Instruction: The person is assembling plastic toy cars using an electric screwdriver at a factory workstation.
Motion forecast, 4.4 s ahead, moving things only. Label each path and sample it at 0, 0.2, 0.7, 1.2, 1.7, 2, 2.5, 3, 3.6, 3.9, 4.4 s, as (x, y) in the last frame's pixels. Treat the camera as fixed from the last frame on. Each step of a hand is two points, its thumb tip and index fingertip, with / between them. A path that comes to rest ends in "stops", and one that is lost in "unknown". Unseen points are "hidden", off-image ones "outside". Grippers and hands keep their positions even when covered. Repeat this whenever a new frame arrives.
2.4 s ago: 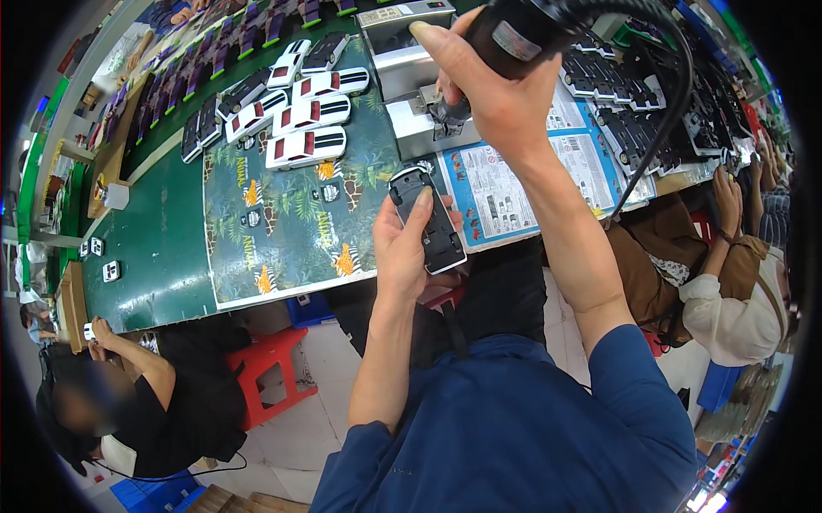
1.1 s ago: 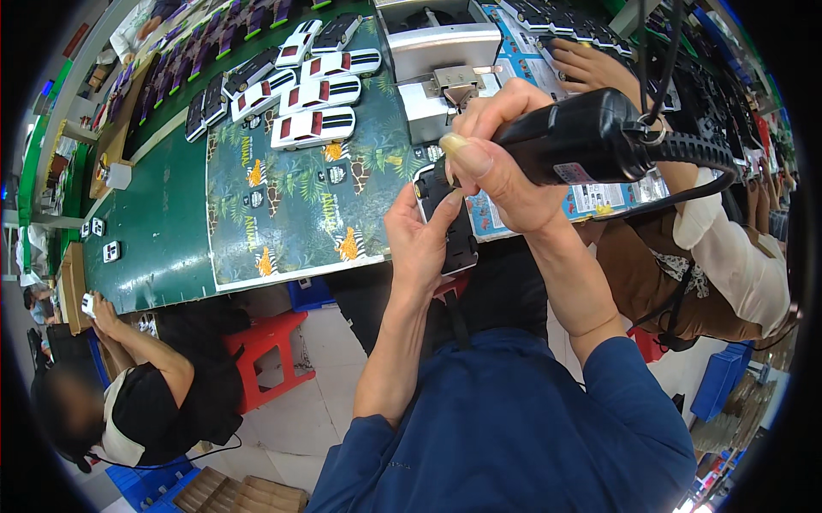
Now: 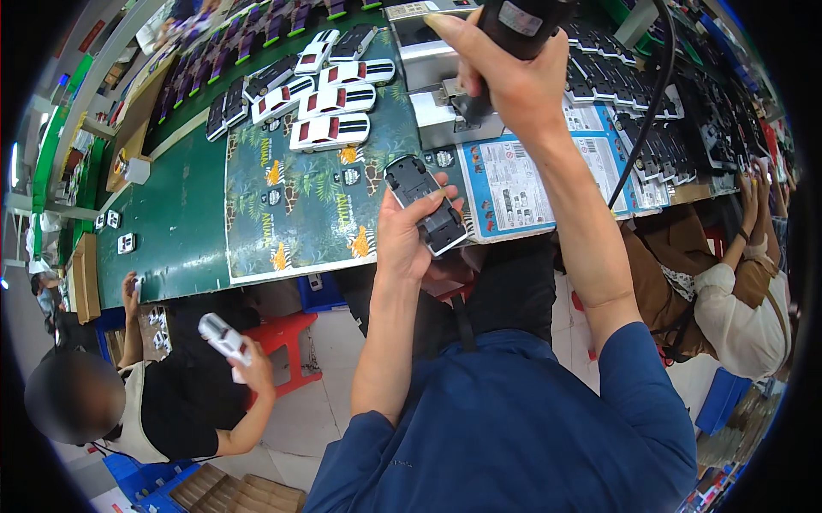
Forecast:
black electric screwdriver: (511, 36) (576, 130) (560, 187) (566, 185) (558, 197) (559, 204) (585, 181) (603, 188) (703, 244) (693, 246) (616, 116)
white toy car with black underside: (425, 205) (421, 206) (422, 206) (419, 200) (418, 200) (414, 200) (319, 192) (144, 216) hidden hidden hidden
white toy car with black underside: hidden hidden hidden hidden hidden hidden hidden hidden (554, 75) (564, 79) (403, 212)
left hand: (440, 198)/(424, 172) (444, 197)/(422, 170) (441, 198)/(421, 169) (442, 197)/(424, 167) (439, 192)/(426, 168) (437, 188)/(425, 165) (402, 219)/(367, 158) (380, 236)/(347, 199) (564, 70)/(527, 58) (571, 83)/(545, 67) (409, 189)/(408, 182)
right hand: (445, 33)/(461, 44) (547, 95)/(532, 106) (490, 195)/(501, 189) (513, 204)/(512, 185) (472, 231)/(498, 206) (490, 229)/(503, 198) (609, 182)/(581, 137) (607, 182)/(592, 153) (670, 266)/(668, 228) (682, 260)/(671, 226) (599, 83)/(591, 71)

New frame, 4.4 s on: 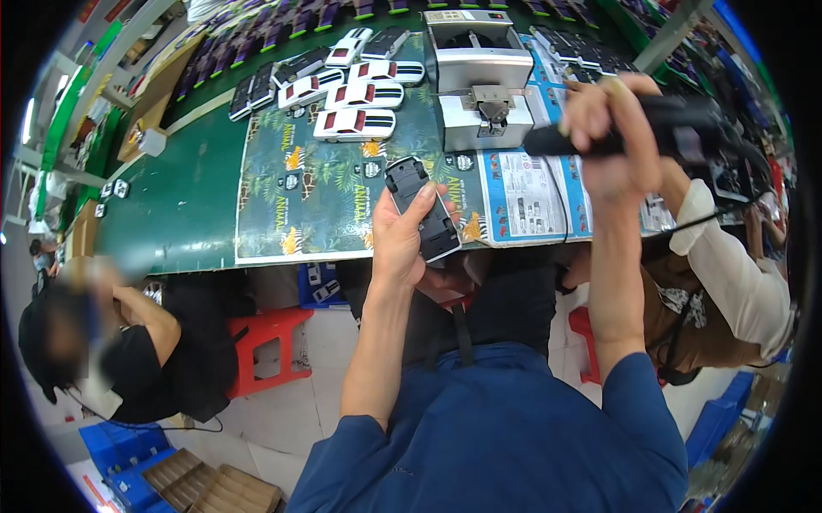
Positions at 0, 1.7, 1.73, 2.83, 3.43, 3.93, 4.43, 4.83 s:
black electric screwdriver: (629, 131) (549, 156) (546, 153) (571, 71) (564, 168) (557, 181) (550, 187) (533, 188)
white toy car with black underside: (421, 210) (442, 220) (442, 219) (420, 203) stops
left hand: (430, 188)/(429, 182) (460, 201)/(453, 189) (459, 201)/(452, 189) (432, 202)/(416, 173) (426, 198)/(407, 171) (431, 193)/(412, 172) (423, 192)/(414, 166) (418, 181)/(417, 167)
right hand: (617, 100)/(610, 90) (469, 143)/(496, 139) (465, 144)/(492, 141) (522, 45)/(530, 45) (525, 159)/(520, 159) (486, 184)/(492, 174) (454, 210)/(480, 194) (453, 226)/(479, 202)

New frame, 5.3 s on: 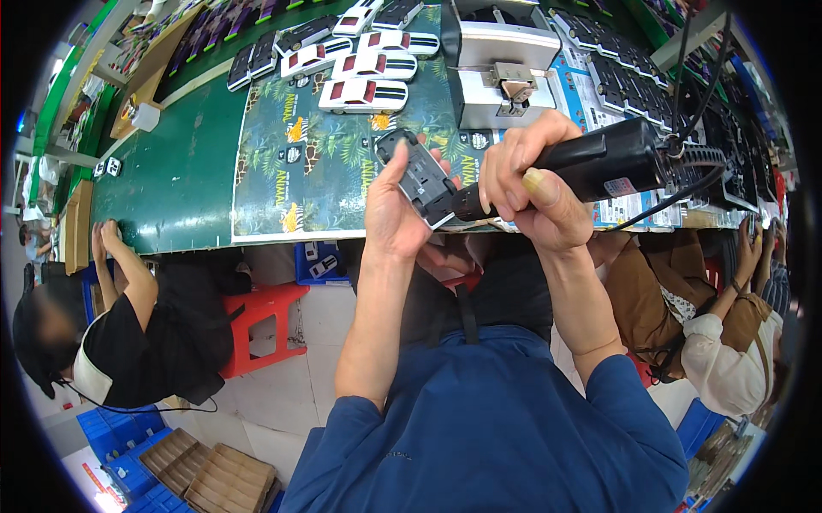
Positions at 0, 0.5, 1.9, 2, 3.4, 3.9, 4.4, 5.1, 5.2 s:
black electric screwdriver: (575, 167) (616, 165) (709, 253) (704, 249) (580, 27) (609, 117) (560, 113) (599, 141) (654, 131)
white toy car with black underside: (420, 177) (346, 153) hidden hidden hidden hidden hidden hidden hidden
white toy car with black underside: hidden hidden (585, 91) (585, 90) (443, 184) (449, 188) (450, 192) (454, 189) (438, 186)
left hand: (400, 146)/(420, 140) (384, 193)/(357, 131) (592, 80)/(567, 72) (594, 84)/(573, 72) (447, 163)/(446, 156) (462, 165)/(458, 154) (468, 172)/(461, 160) (468, 168)/(462, 157) (441, 160)/(438, 151)
right hand: (533, 181)/(520, 155) (622, 145)/(613, 140) (698, 255)/(692, 232) (699, 254)/(691, 231) (516, 11)/(530, 34) (562, 78)/(561, 79) (465, 107)/(495, 108) (514, 118)/(537, 109) (601, 90)/(605, 87)

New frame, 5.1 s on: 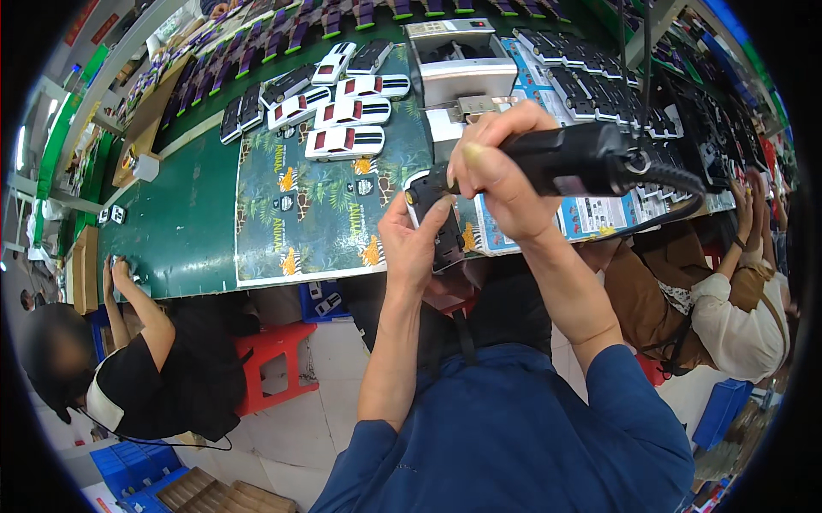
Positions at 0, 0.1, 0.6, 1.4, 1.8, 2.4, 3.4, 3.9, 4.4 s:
black electric screwdriver: (546, 162) (596, 142) (535, 62) (549, 183) (578, 150) (603, 77) (557, 78) (566, 109) (542, 176)
white toy car with black underside: (434, 221) (429, 223) (446, 212) (412, 220) (413, 203) (425, 191) (429, 193) (422, 201) (412, 199)
left hand: (444, 200)/(439, 190) (420, 195)/(417, 187) (429, 210)/(410, 179) (431, 205)/(414, 177) (429, 199)/(418, 174) (435, 206)/(413, 175) (433, 195)/(420, 172) (434, 196)/(416, 167) (432, 192)/(420, 173)
right hand: (464, 156)/(485, 143) (537, 115)/(545, 110) (465, 53)/(479, 65) (476, 190)/(487, 187) (568, 127)/(544, 123) (636, 26)/(615, 31) (511, 38)/(527, 49) (532, 82)/(520, 85) (482, 179)/(490, 176)

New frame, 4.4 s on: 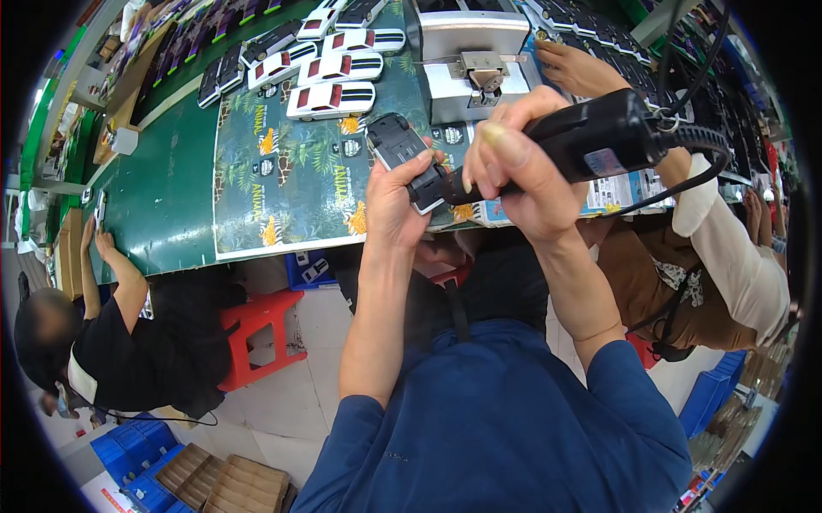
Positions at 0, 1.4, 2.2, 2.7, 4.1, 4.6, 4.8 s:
black electric screwdriver: (565, 145) (612, 189) (686, 199) (705, 200) (726, 131) (568, 21) (574, 30)
white toy car with black underside: (408, 162) (295, 179) (127, 203) hidden hidden hidden hidden
white toy car with black underside: hidden hidden (561, 61) (561, 61) (486, 172) (434, 172) (442, 175)
left hand: (428, 155)/(415, 134) (421, 140)/(401, 111) (503, 181)/(500, 154) (521, 150)/(517, 147) (508, 165)/(495, 141) (444, 155)/(440, 147) (452, 159)/(448, 147)
right hand: (494, 141)/(502, 139) (663, 211)/(638, 153) (691, 186)/(681, 176) (699, 197)/(689, 179) (723, 118)/(706, 86) (487, 1)/(502, 9) (514, 6)/(515, 16)

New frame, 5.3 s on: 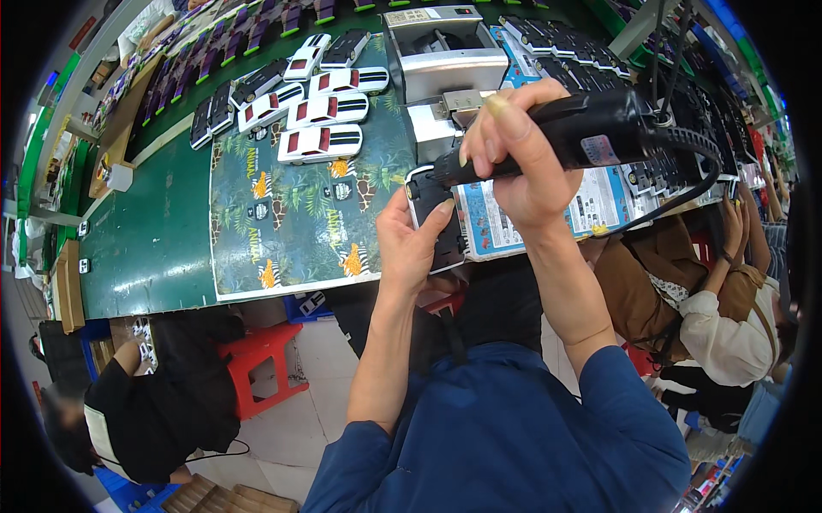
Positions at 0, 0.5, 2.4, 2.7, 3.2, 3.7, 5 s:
black electric screwdriver: (559, 136) (547, 146) (553, 210) (553, 211) (555, 240) (622, 231) (696, 213)
white toy car with black underside: (435, 219) (434, 223) (410, 209) (407, 209) (405, 209) (204, 231) hidden
white toy car with black underside: hidden hidden hidden hidden (537, 89) (537, 89) (473, 158)
left hand: (452, 204)/(443, 186) (451, 208)/(444, 190) (417, 205)/(401, 175) (415, 206)/(402, 174) (419, 185)/(412, 170) (244, 253)/(204, 193) (476, 144)/(450, 116)
right hand: (495, 117)/(505, 114) (452, 143)/(483, 144) (457, 233)/(485, 218) (459, 235)/(484, 223) (502, 257)/(506, 224) (619, 230)/(610, 208) (704, 210)/(689, 186)

